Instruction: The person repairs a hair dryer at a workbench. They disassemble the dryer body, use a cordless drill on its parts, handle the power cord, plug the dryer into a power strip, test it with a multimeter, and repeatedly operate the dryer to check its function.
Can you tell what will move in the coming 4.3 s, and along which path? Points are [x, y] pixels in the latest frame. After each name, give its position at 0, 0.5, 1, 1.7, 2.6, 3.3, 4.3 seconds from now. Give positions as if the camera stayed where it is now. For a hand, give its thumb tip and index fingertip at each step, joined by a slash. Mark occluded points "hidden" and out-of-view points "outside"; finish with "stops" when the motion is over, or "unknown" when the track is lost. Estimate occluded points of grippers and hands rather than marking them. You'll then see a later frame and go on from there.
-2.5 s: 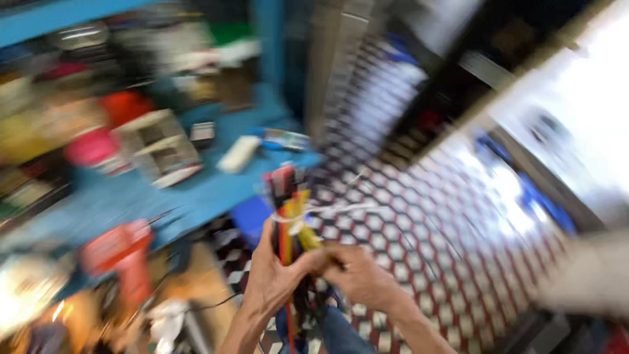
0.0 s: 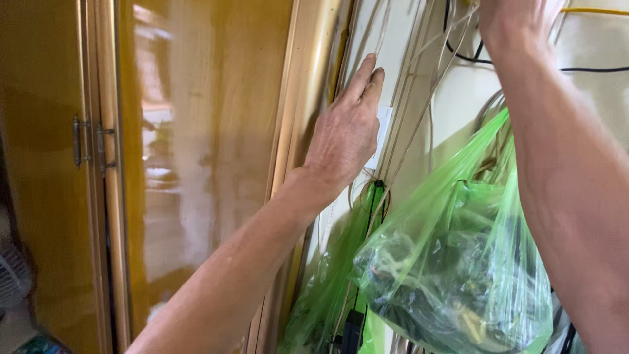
left hand: [359, 116]/[376, 73] [383, 281]/[388, 243] unknown

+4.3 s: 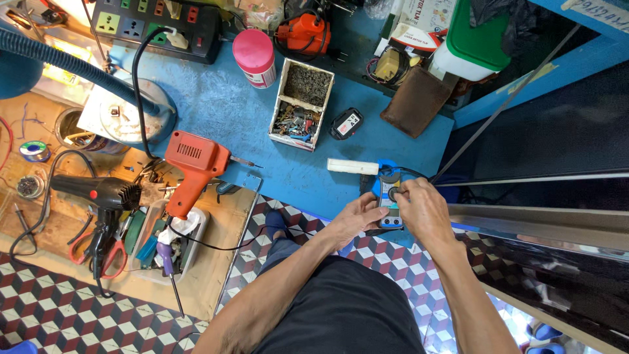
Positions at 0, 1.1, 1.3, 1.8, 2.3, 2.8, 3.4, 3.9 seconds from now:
left hand: [386, 210]/[389, 201] [380, 194]/[389, 198] stops
right hand: [398, 195]/[403, 191] [411, 198]/[395, 192] [403, 194]/[390, 189] [393, 192]/[406, 186] [392, 197]/[400, 188] [412, 192]/[410, 181] [411, 194]/[401, 190] [416, 197]/[401, 192]

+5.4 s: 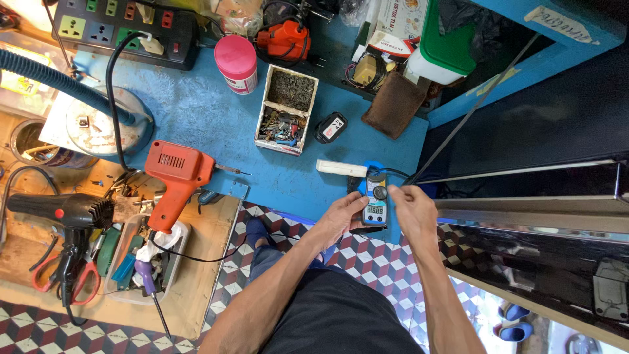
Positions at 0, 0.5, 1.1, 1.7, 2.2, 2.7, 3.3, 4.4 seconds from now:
blue clamp multimeter: [375, 197] [386, 188] [396, 184] [390, 184] [382, 171] [403, 190] stops
small white power strip: [341, 169] [341, 169] [341, 169] [341, 169] [346, 136] [347, 127] stops
white plug with black cord: [151, 44] [151, 44] [151, 44] [151, 44] [151, 44] [151, 44] [182, 13] [175, 122]
left hand: [366, 197]/[374, 199] [373, 190]/[373, 205] [376, 196]/[373, 190] [321, 187]/[306, 164] [330, 145]/[317, 133] [224, 230]/[227, 226] [225, 105]/[202, 86] [176, 134]/[190, 119]
right hand: [392, 190]/[395, 193] [382, 198]/[387, 185] [386, 200]/[408, 184] [381, 207]/[409, 189] [370, 193]/[402, 177] [336, 162]/[354, 141] [196, 27]/[199, 1] [216, 142]/[191, 123]

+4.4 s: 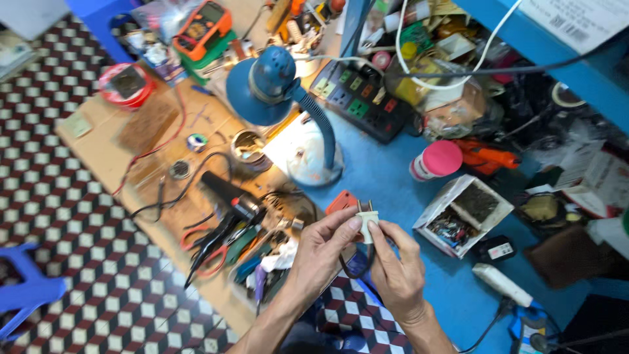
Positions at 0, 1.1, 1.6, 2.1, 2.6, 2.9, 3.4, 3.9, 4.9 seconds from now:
small white power strip: [502, 284] [502, 284] [502, 284] [495, 299] [490, 306] [494, 308] [493, 309] [493, 307] [488, 301]
white plug with black cord: [368, 223] outside outside outside [473, 351] [469, 322] [467, 313] [465, 310] [465, 306]
left hand: [353, 223]/[364, 210] [279, 245]/[290, 248] [297, 316]/[288, 297] [455, 285]/[465, 259] [456, 291]/[459, 271] [458, 292]/[472, 276] [457, 293]/[469, 279] [471, 288]/[473, 281] [470, 283]/[469, 277]
right hand: [377, 240]/[374, 225] outside/[343, 353] outside outside [456, 346]/[452, 338] [456, 317]/[459, 315] [452, 310]/[458, 307] [449, 308]/[461, 304] [450, 304]/[459, 299]

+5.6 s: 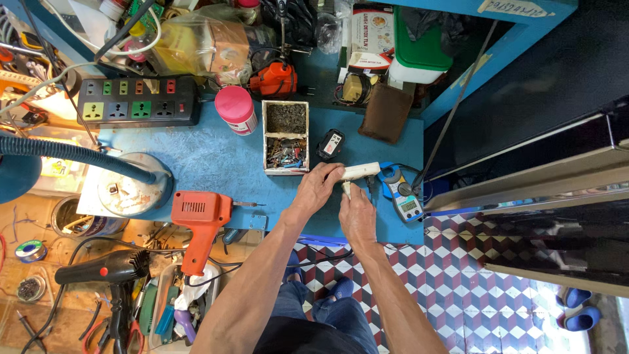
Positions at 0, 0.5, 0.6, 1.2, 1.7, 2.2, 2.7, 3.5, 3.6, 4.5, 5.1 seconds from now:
small white power strip: [358, 171] [358, 172] [359, 173] [339, 172] stops
white plug with black cord: [347, 188] [346, 187] [346, 188] [327, 193] stops
black hair dryer: [114, 267] [114, 267] [114, 267] [114, 267] [114, 267] [114, 267] [117, 252] [236, 350] outside [321, 313] [286, 315]
left hand: [341, 169]/[341, 166] [339, 172]/[341, 169] [339, 172]/[339, 168] [284, 299]/[288, 283] [234, 349]/[248, 334] [111, 334]/[126, 327] [145, 287]/[136, 279] outside outside outside outside
right hand: [345, 196]/[348, 188] [343, 198]/[349, 188] [340, 202]/[351, 185] [318, 306]/[324, 279] [268, 350]/[262, 327] [184, 345]/[185, 318] outside/[186, 332] outside/[226, 345] outside/[262, 349] outside/[297, 329] [288, 352]/[276, 340]

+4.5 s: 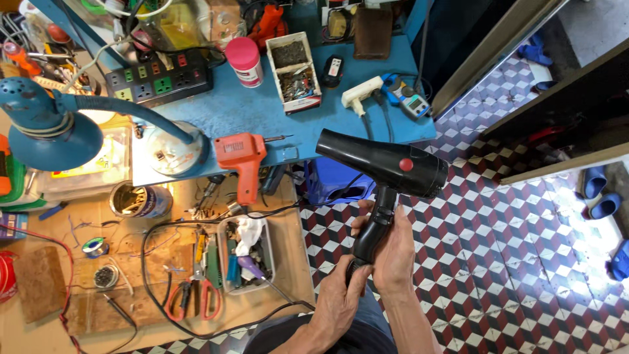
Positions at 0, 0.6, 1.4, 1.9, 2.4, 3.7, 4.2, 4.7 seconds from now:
black hair dryer: [395, 165] [365, 185] [324, 181] [355, 181] [335, 189] [325, 187] [344, 162] [368, 141]
left hand: [366, 268]/[362, 268] [340, 269]/[344, 260] [315, 209]/[329, 218] [266, 190]/[277, 183] [221, 185]/[245, 174] [224, 197]/[248, 190] [230, 186]/[257, 178] [245, 167]/[272, 163]
right hand: [401, 207]/[376, 197] [372, 225]/[358, 225] [336, 220]/[329, 211] [362, 223]/[352, 215] [348, 229]/[341, 216] [351, 224]/[337, 209] [375, 200]/[347, 199] [392, 185]/[368, 184]

